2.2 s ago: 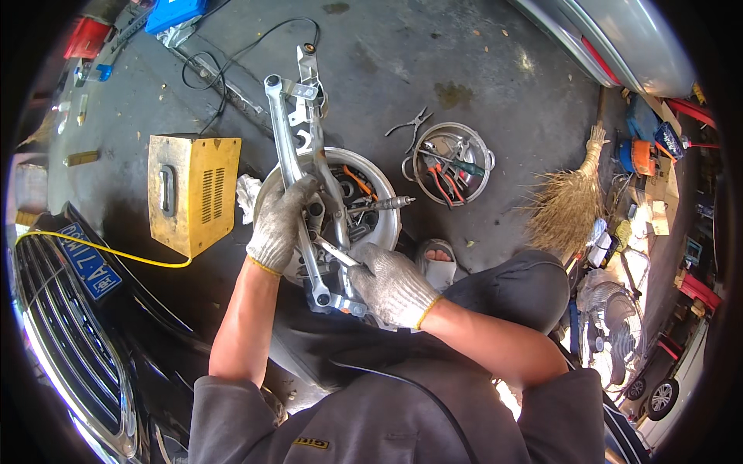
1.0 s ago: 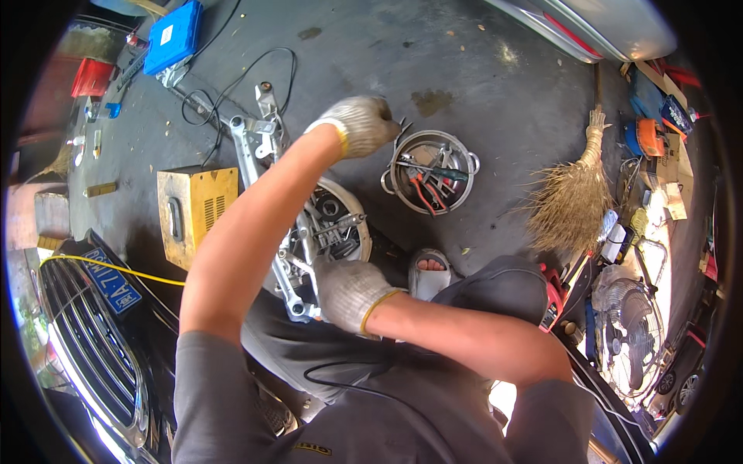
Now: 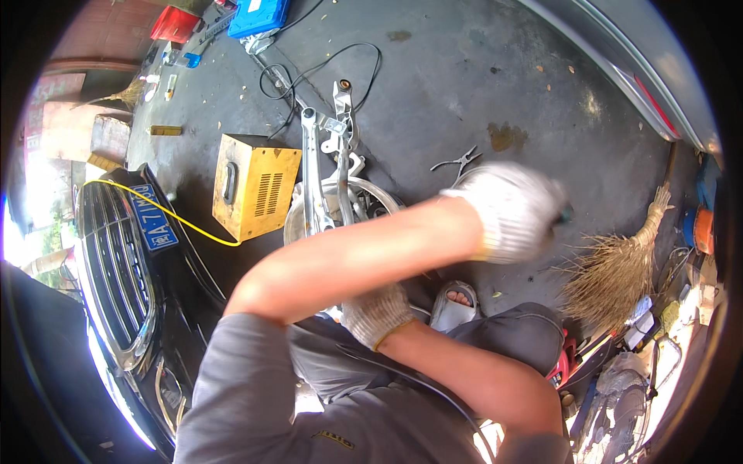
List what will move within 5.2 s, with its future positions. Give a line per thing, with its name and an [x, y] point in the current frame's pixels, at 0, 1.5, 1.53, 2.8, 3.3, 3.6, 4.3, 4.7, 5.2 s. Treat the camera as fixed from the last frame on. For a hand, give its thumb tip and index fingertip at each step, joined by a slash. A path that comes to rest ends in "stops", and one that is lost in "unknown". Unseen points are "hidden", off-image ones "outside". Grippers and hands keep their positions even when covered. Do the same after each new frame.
wiper motor and linkage assembly: [331, 203] [331, 212] [332, 212] [337, 215] [336, 211] [336, 206] [343, 204] [352, 205] [354, 204]
green-handled screwdriver: [563, 215] [293, 234] [293, 233] [303, 228] [307, 233] [306, 232] [315, 237] [320, 228] [315, 226]
small steel wrench: hidden [343, 267] [344, 267] [362, 262] [363, 271] [359, 278] [362, 278] [364, 274] [366, 269]
left hand: [535, 223]/[537, 207] [316, 235]/[328, 220] [317, 237]/[329, 221] [326, 251]/[325, 237] [340, 242]/[337, 244] [341, 236]/[337, 240] [351, 245]/[347, 243] [356, 233]/[352, 238] [351, 232]/[349, 236]
right hand: [343, 290]/[342, 268] [344, 296]/[364, 281] [344, 295]/[364, 280] [382, 290]/[383, 288] [359, 288]/[372, 287] [360, 308]/[360, 291] [359, 297]/[364, 293] [399, 279]/[401, 273] [404, 261]/[403, 259]

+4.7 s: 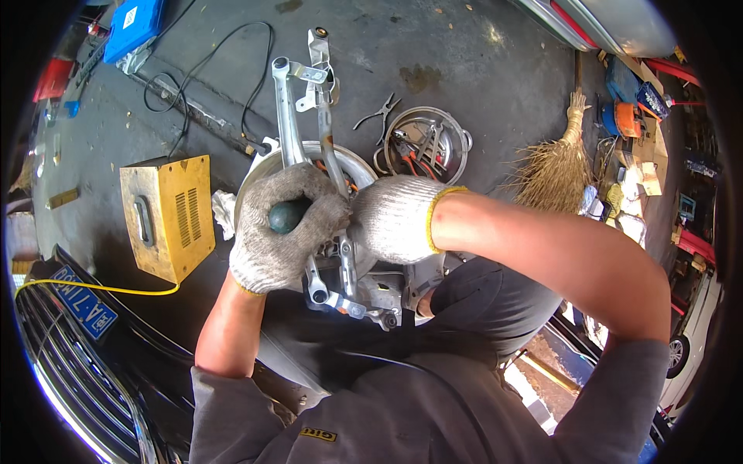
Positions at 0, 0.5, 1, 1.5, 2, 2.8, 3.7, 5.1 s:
wiper motor and linkage assembly: [322, 172] [322, 171] [319, 170] [319, 167] [326, 166] [330, 176] [342, 172] [343, 177]
green-handled screwdriver: [286, 216] [278, 216] [270, 210] [268, 213] [276, 213] [272, 213] [295, 208] hidden
small steel wrench: [339, 255] [340, 248] [342, 241] [344, 251] [345, 259] [336, 270] [397, 251] [408, 137]
left hand: [338, 203]/[333, 211] [331, 204]/[327, 211] [324, 200]/[320, 202] [320, 192]/[314, 207] [328, 188]/[322, 202] [320, 193]/[313, 202] [346, 197]/[337, 203] [342, 195]/[330, 181]
right hand: [382, 244]/[378, 238] [379, 223]/[374, 223] [362, 273]/[368, 277] [356, 278]/[363, 274] [355, 289]/[351, 280] [330, 295]/[331, 295] [385, 272]/[396, 266] [407, 133]/[408, 129]

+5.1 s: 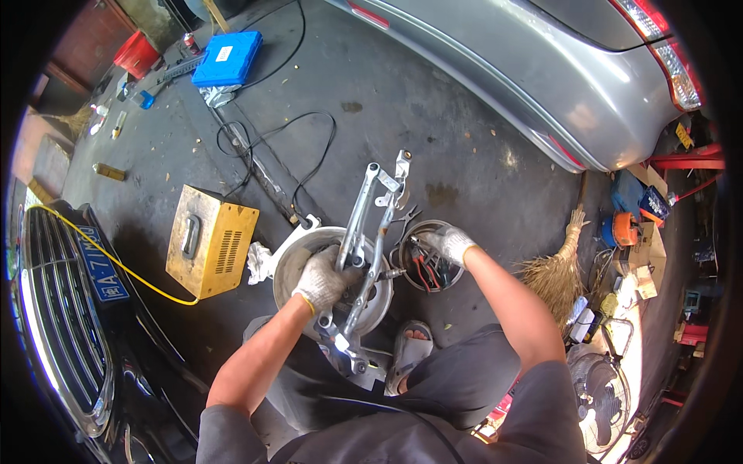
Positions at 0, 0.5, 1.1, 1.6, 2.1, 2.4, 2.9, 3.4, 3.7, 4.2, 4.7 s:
wiper motor and linkage assembly: [365, 261] [389, 269] [392, 333] hidden hidden hidden hidden hidden hidden hidden hidden
left hand: [361, 273]/[354, 262] [378, 307]/[374, 295] [348, 441]/[324, 416] unknown
right hand: [420, 239]/[422, 236] [374, 255]/[382, 258] [377, 348]/[382, 322] unknown

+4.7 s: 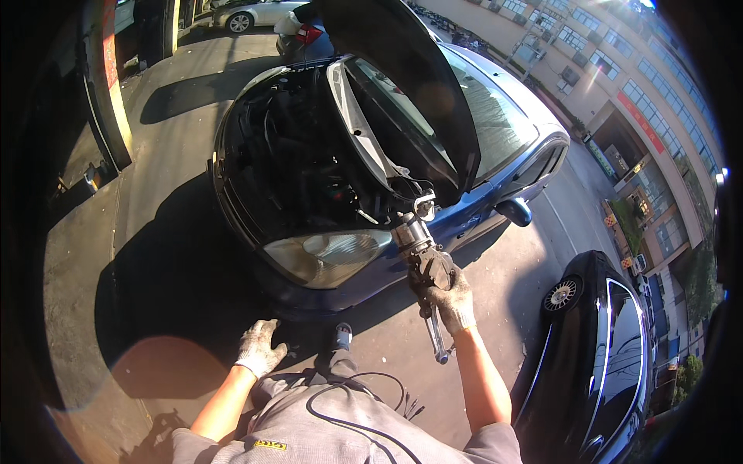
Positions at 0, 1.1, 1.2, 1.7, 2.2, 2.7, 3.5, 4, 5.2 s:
wiper motor and linkage assembly: [427, 267] [398, 135] [398, 137] [405, 143] [402, 154] [400, 153] [403, 160] stops
left hand: [284, 348]/[276, 324] [293, 250]/[283, 244] [294, 249]/[285, 243] [297, 250]/[291, 247] [293, 250]/[289, 247] [293, 251]/[288, 249] [293, 249]/[287, 247] [376, 175]/[373, 171] [409, 184]/[409, 184]
right hand: [422, 287]/[438, 265] [404, 150]/[406, 137] [405, 151]/[407, 138] [407, 157]/[413, 144] [403, 166]/[415, 154] [403, 167]/[408, 157] [406, 172]/[414, 168] stops

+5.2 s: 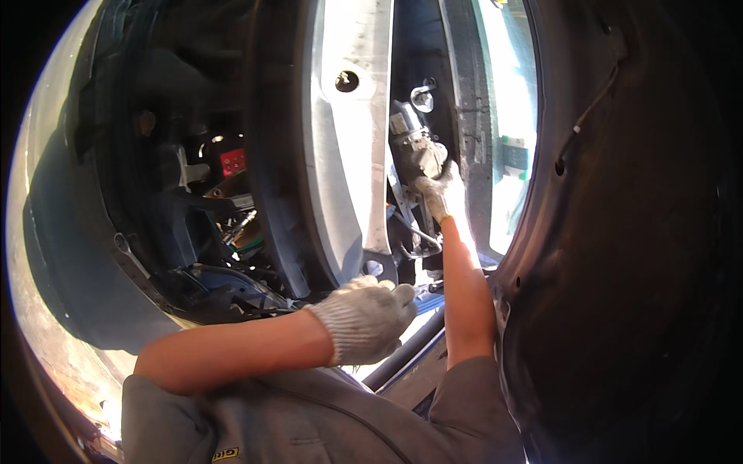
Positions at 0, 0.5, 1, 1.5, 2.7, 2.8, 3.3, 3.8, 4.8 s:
small mounting bolt: hidden hidden hidden [248, 264] [225, 241] [289, 241] [419, 200] [414, 198] [413, 203]
left hand: [392, 339]/[396, 311] [199, 297]/[194, 293] [238, 246]/[226, 224] [252, 290]/[240, 277] [184, 298]/[175, 292] [181, 297]/[174, 292] [191, 293]/[182, 289] [383, 127]/[364, 125] [423, 114]/[421, 111]
right hand: [421, 182]/[440, 163] [426, 178]/[445, 160] [431, 206]/[455, 186] [273, 287]/[270, 252] [244, 261]/[247, 255] [303, 261]/[300, 249] [430, 200]/[427, 198] [422, 199]/[417, 198] [419, 205]/[416, 205]

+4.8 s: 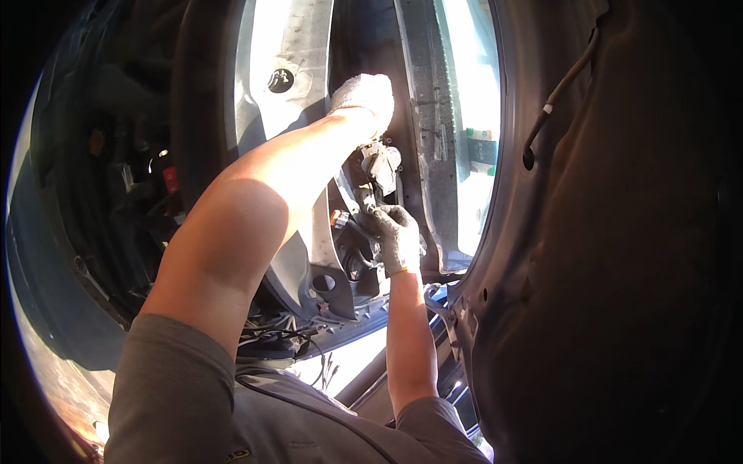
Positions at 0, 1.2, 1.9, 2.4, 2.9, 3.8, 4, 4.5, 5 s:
left hand: [377, 111]/[376, 108] [376, 102]/[369, 99] [379, 101]/[367, 102] [371, 102]/[366, 101] [373, 103]/[365, 101] [374, 105]/[363, 99] [375, 104]/[366, 98] [376, 105]/[369, 99] [380, 106]/[372, 102]

